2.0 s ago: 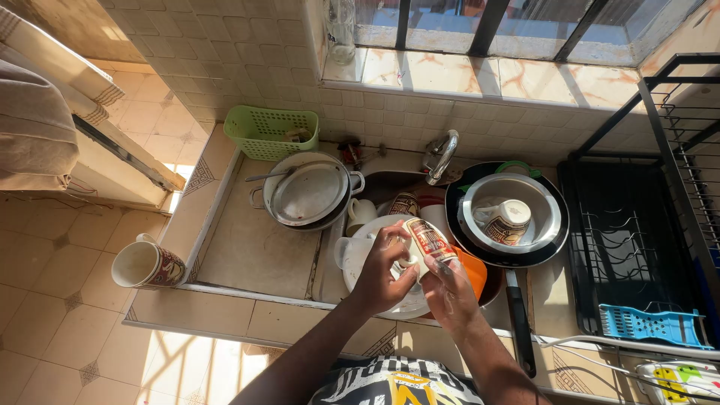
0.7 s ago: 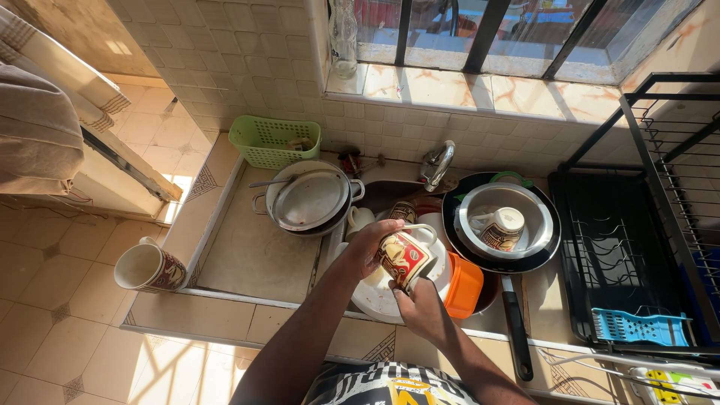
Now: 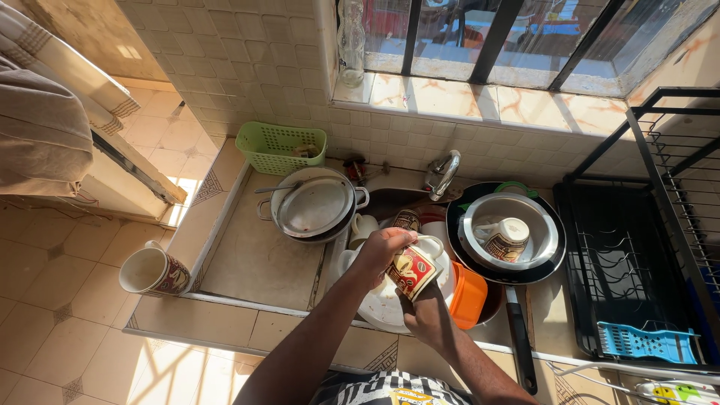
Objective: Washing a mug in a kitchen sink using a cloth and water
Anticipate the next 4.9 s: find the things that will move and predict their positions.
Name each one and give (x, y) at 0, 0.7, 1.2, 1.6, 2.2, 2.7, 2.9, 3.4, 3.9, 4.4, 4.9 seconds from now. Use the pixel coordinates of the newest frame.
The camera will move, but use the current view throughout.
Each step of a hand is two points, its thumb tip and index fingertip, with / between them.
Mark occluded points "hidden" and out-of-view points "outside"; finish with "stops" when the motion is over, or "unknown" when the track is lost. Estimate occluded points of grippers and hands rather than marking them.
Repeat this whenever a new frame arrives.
cream mug with red and brown coffee print: (413, 269) (422, 255) (426, 256) (422, 257) (422, 256) (415, 264) (413, 259) (414, 254) (417, 244) (414, 256) (418, 254)
left hand: (413, 238)/(418, 240) (420, 223)/(420, 228) (413, 231)/(417, 229) (413, 224)/(415, 226) (403, 231)/(420, 226) (417, 230)/(419, 243) (410, 232)/(412, 235) (413, 212)/(415, 230) (405, 217)/(410, 217) (411, 226)/(411, 233) (405, 226)/(409, 229)
right hand: (397, 298)/(398, 281) (409, 295)/(419, 289) (412, 286)/(412, 275) (413, 291)/(408, 265) (407, 290)/(404, 268) (404, 297)/(407, 288) (401, 291)/(397, 283) (402, 284)/(403, 268) (410, 278)/(407, 271) (403, 291)/(409, 274) (403, 258)/(404, 242)

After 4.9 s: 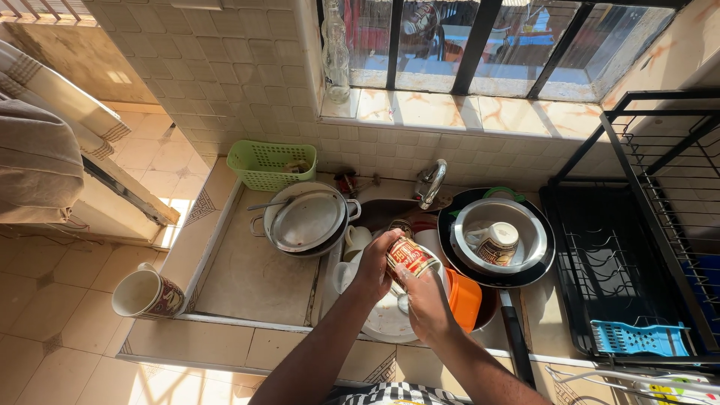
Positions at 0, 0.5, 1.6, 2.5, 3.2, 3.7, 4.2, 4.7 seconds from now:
left hand: (398, 234)/(402, 236) (392, 228)/(393, 239) (390, 241)/(395, 247) (408, 247)/(412, 248) (403, 239)/(408, 240) (397, 242)/(396, 242) (394, 239)/(391, 245) (391, 238)/(394, 245)
right hand: (397, 265)/(398, 249) (403, 296)/(405, 278) (394, 303)/(398, 293) (415, 313)/(410, 316) (404, 312)/(410, 310) (396, 289)/(384, 270) (399, 287)/(406, 276) (403, 287)/(403, 282)

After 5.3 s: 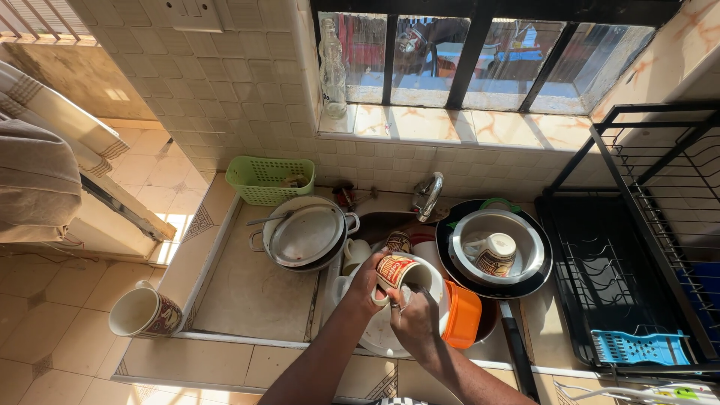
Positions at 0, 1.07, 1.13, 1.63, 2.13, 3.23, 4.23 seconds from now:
cream mug with red and brown coffee print: (402, 275) (407, 276) (408, 278) (408, 287) (405, 292) (407, 288) (398, 277)
left hand: (387, 251)/(389, 252) (397, 242)/(403, 262) (398, 244)/(402, 263) (404, 255)/(407, 261) (406, 252)/(408, 265) (398, 252)/(401, 266) (385, 243)/(387, 255)
right hand: (389, 295)/(389, 290) (410, 310)/(405, 293) (410, 315)/(406, 300) (392, 314)/(393, 309) (420, 297)/(404, 291) (392, 295)/(384, 273) (385, 288)/(382, 286)

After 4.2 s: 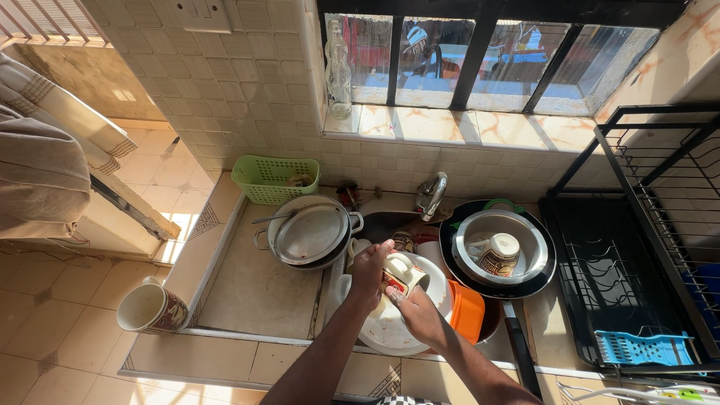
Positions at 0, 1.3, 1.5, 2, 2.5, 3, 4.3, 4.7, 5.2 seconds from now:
cream mug with red and brown coffee print: (403, 277) (412, 282) (416, 278) (422, 278) (418, 278) (415, 284) (420, 281) (415, 274) (409, 272)
left hand: (390, 243)/(391, 255) (416, 251)/(414, 256) (411, 250)/(406, 254) (412, 250)/(401, 283) (404, 252)/(409, 260) (397, 261)/(407, 253) (414, 243)/(413, 253) (387, 240)/(400, 261) (371, 248)/(396, 246)
right hand: (389, 288)/(387, 286) (410, 322)/(410, 315) (407, 312)/(399, 307) (408, 287)/(399, 281) (405, 293)/(400, 284) (417, 278)/(409, 271) (414, 312)/(399, 293) (404, 293)/(395, 279) (428, 284)/(402, 271)

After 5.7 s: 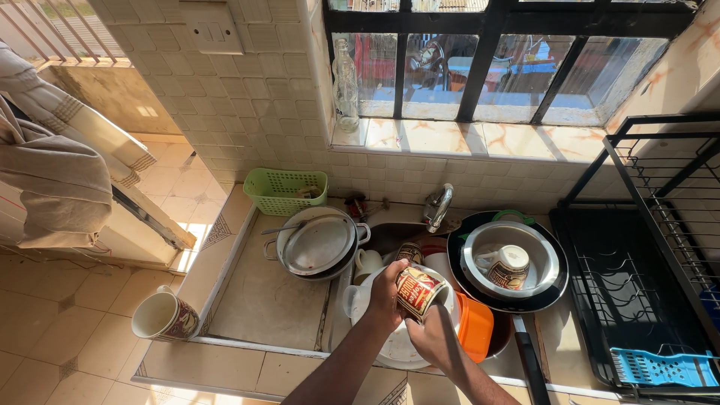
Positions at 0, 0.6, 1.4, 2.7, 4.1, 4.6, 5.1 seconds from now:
cream mug with red and brown coffee print: (417, 291) (417, 281) (418, 274) (415, 282) (424, 286) (424, 284) (425, 275)
left hand: (406, 263)/(408, 270) (402, 247)/(410, 255) (412, 247)/(417, 256) (408, 245)/(414, 266) (414, 256)/(416, 258) (412, 257)/(412, 259) (412, 250)/(412, 251)
right hand: (408, 320)/(406, 309) (405, 308)/(404, 287) (417, 305)/(415, 297) (413, 304)/(409, 279) (407, 305)/(403, 299) (408, 299)/(398, 283) (413, 292)/(406, 265)

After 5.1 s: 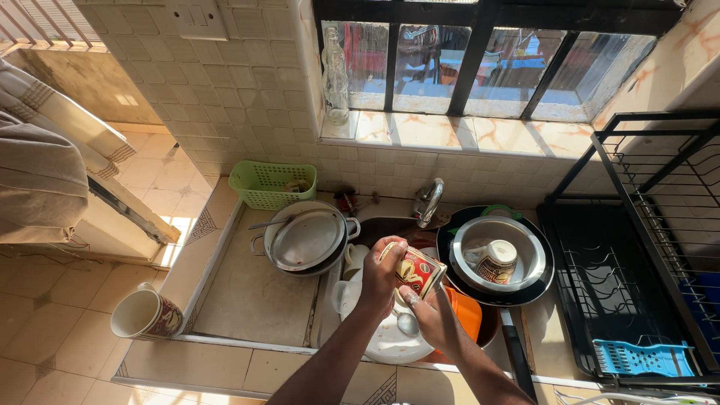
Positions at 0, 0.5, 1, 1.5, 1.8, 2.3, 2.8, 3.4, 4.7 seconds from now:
cream mug with red and brown coffee print: (417, 271) (417, 276) (412, 275) (416, 271) (404, 280) (402, 279) (411, 273) (407, 273) (417, 278)
left hand: (404, 245)/(404, 247) (408, 250)/(405, 250) (403, 247)/(401, 248) (398, 238)/(408, 276) (395, 249)/(397, 262) (392, 242)/(407, 257) (405, 248)/(414, 259) (399, 248)/(411, 260) (399, 249)/(408, 251)
right hand: (405, 289)/(399, 261) (412, 289)/(403, 273) (412, 300)/(414, 275) (397, 285)/(398, 276) (390, 307)/(396, 284) (398, 286)/(388, 281) (402, 293)/(401, 276) (416, 280)/(405, 271) (399, 293)/(389, 291)

